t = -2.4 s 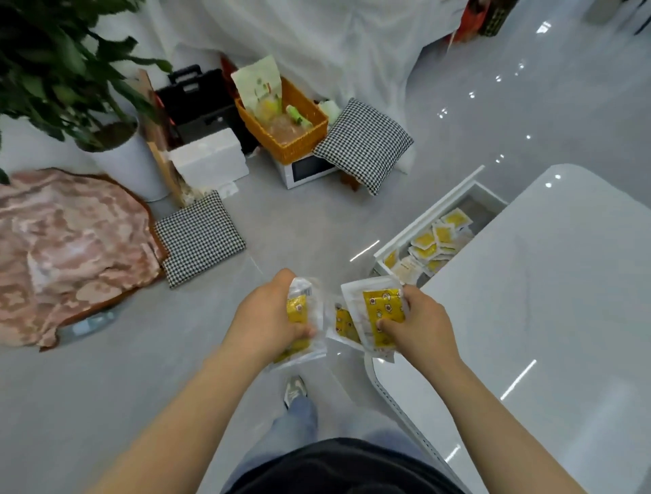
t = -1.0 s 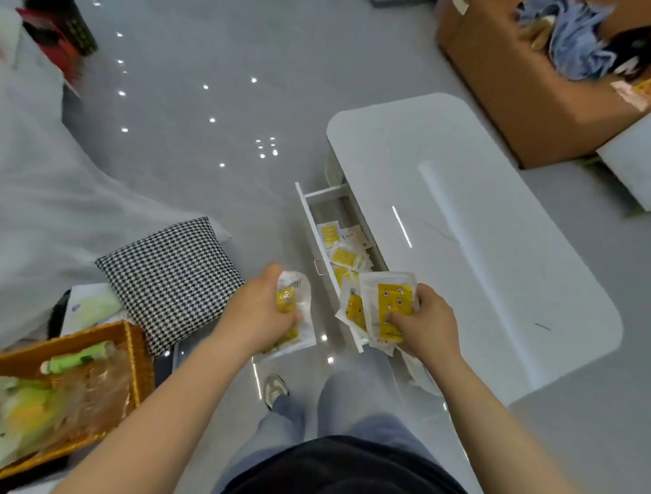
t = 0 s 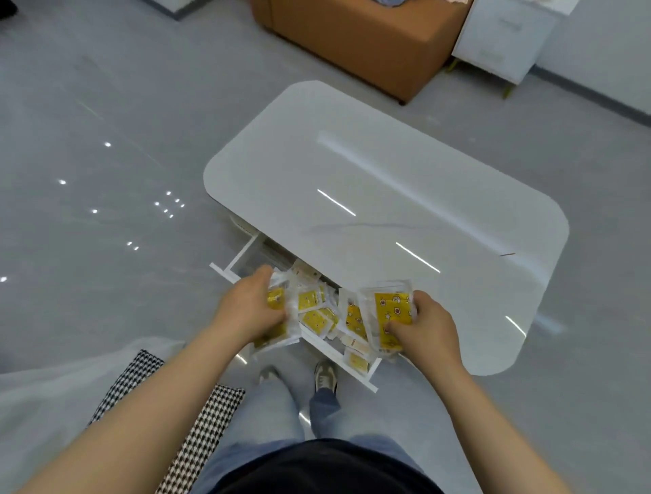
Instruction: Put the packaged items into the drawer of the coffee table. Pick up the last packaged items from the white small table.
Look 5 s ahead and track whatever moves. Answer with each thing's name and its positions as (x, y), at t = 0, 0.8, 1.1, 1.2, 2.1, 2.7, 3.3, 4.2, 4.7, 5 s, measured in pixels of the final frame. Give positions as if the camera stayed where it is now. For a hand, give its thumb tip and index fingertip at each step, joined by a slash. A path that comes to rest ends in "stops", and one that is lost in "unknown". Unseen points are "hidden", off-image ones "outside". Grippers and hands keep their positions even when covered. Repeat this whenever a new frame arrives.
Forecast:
bunch of yellow and white packets: (279, 309) (263, 249) (263, 249) (263, 249) hidden hidden hidden hidden hidden hidden
bunch of yellow and white packets: (384, 317) (343, 281) (308, 268) (296, 260) hidden hidden hidden hidden hidden hidden
left hand: (283, 306)/(274, 278) (263, 246)/(264, 221) (242, 247)/(250, 232) (233, 246)/(242, 232) (292, 236)/(311, 221) outside outside outside outside outside
right hand: (392, 323)/(399, 312) (347, 289)/(356, 282) (313, 272)/(318, 265) (304, 265)/(308, 258) (347, 287)/(363, 271) outside outside outside outside outside

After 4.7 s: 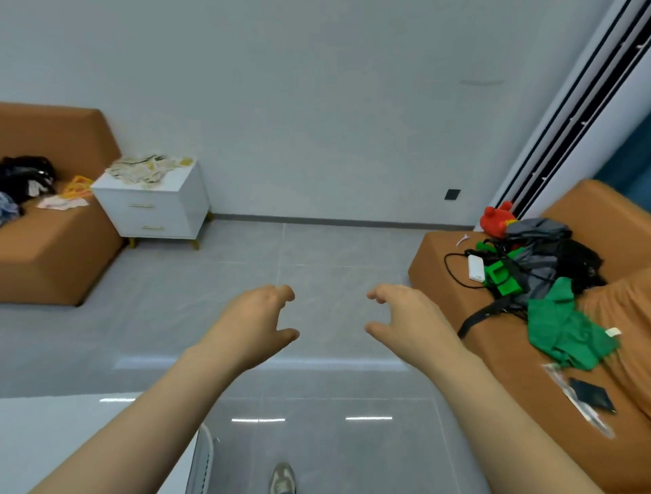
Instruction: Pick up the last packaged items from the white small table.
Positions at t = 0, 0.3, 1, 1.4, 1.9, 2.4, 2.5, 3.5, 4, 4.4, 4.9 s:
left hand: (301, 325)/(296, 289) (269, 239)/(264, 217) (245, 155)/(236, 146) (190, 131)/(182, 124) (153, 113)/(146, 108) (122, 109)/(116, 107) (114, 110)/(108, 109) (100, 127)/(97, 127) (110, 156)/(105, 155) (123, 170)/(121, 165) (120, 172)/(124, 167)
right hand: (366, 317)/(367, 285) (318, 231)/(319, 212) (273, 146)/(269, 137) (217, 123)/(215, 117) (181, 111)/(181, 107) (152, 106)/(152, 106) (147, 108)/(147, 107) (137, 127)/(144, 130) (145, 151)/(154, 154) (147, 166)/(160, 169) (151, 168)/(152, 166)

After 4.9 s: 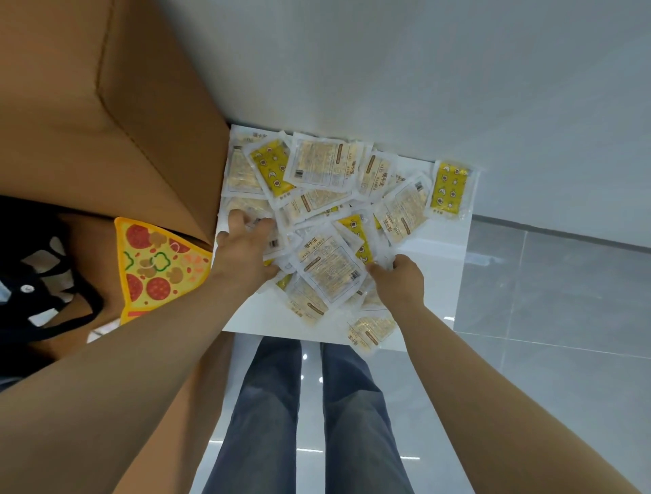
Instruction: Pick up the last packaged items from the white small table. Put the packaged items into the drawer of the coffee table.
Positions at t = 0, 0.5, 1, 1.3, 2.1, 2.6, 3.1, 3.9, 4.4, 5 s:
bunch of beige printed packets: (254, 222) (261, 227) (264, 241) (282, 265) hidden hidden hidden hidden hidden outside
bunch of yellow and white packets: (358, 240) (373, 239) (408, 250) (480, 258) hidden hidden hidden hidden outside outside
left hand: (275, 268)/(270, 224) (262, 256)/(263, 233) (235, 247)/(241, 254) (230, 270)/(242, 294) unknown
right hand: (370, 262)/(384, 272) (397, 254)/(404, 266) (435, 266)/(442, 284) (525, 287)/(541, 321) unknown

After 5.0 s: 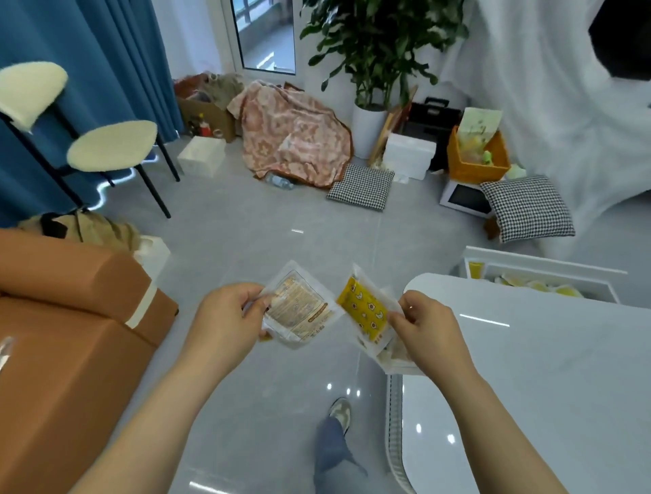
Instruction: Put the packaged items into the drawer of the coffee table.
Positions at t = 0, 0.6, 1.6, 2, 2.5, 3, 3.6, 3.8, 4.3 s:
bunch of beige printed packets: (298, 306) (374, 193) (474, 124) (506, 127) (555, 121) (613, 150) (628, 192) (622, 210) hidden
bunch of yellow and white packets: (366, 311) (425, 215) (491, 163) (519, 160) (551, 157) (601, 180) (590, 194) (586, 194) (569, 199)
left hand: (264, 299)/(273, 312) (351, 183)/(352, 193) (464, 118)/(464, 114) (503, 118)/(499, 122) (558, 115)/(550, 114) (626, 143)/(617, 147) (645, 194)/(635, 189) (641, 211)/(631, 212) (605, 214)/(602, 227)
right hand: (392, 312)/(403, 322) (443, 219)/(451, 224) (502, 170)/(503, 168) (527, 167)/(525, 167) (550, 163)/(547, 160) (596, 184)/(591, 182) (575, 194)/(577, 184) (571, 192)/(573, 182) (558, 193)/(554, 188)

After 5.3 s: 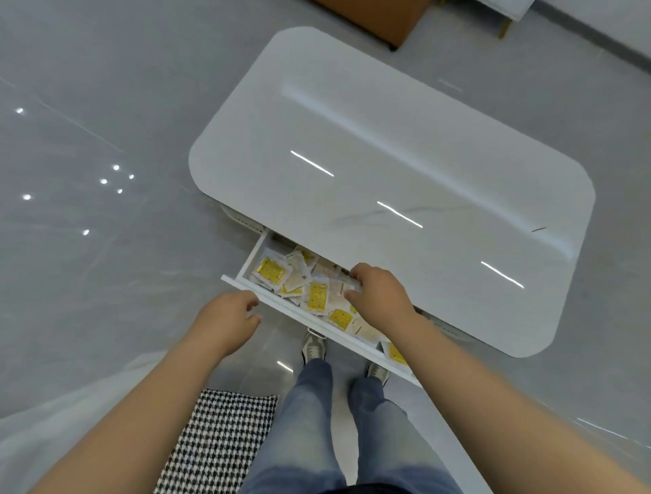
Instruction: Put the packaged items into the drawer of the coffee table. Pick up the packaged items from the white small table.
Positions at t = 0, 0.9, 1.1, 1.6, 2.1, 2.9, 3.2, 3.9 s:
left hand: (258, 312)/(257, 296) (639, 435)/(640, 399) outside outside outside outside outside outside
right hand: (347, 287)/(352, 269) outside outside outside outside outside outside outside

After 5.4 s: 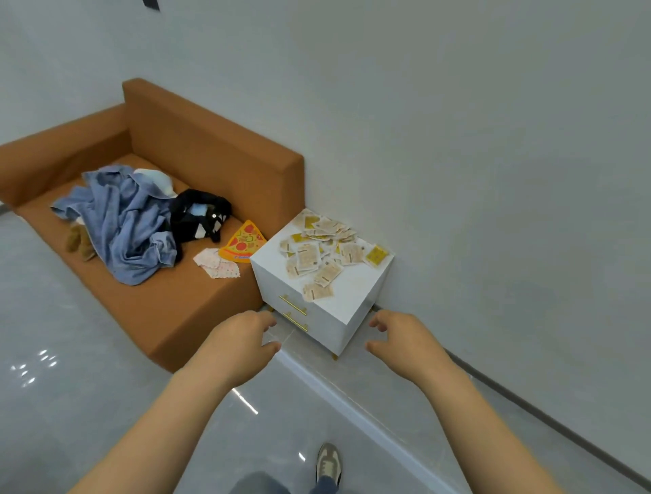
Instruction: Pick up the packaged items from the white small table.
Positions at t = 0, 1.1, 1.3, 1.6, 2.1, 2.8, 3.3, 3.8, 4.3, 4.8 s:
bunch of beige and yellow packets: (328, 227) (328, 227) (328, 227) (328, 227) (328, 227) (328, 228) (328, 225) (318, 222) (308, 216) (303, 226)
bunch of beige printed packets: (350, 254) (350, 254) (350, 254) (350, 254) (350, 254) (348, 253) (341, 251) (335, 245) (333, 235) (329, 239)
left hand: (280, 339)/(277, 318) (277, 195)/(280, 190) (285, 192)/(286, 187) (297, 203)/(298, 194) (306, 229)/(313, 214) (316, 238)/(327, 223) (319, 223)/(326, 220) (313, 214)/(321, 216) (304, 209)/(304, 214) (294, 220)/(292, 221)
right hand: (369, 340)/(370, 319) (331, 215)/(339, 215) (339, 209)/(346, 210) (343, 214)/(349, 215) (343, 229)/(349, 230) (344, 254)/(357, 238) (334, 247)/(352, 244) (335, 242)/(339, 243) (333, 233)/(337, 234) (329, 236)/(333, 236)

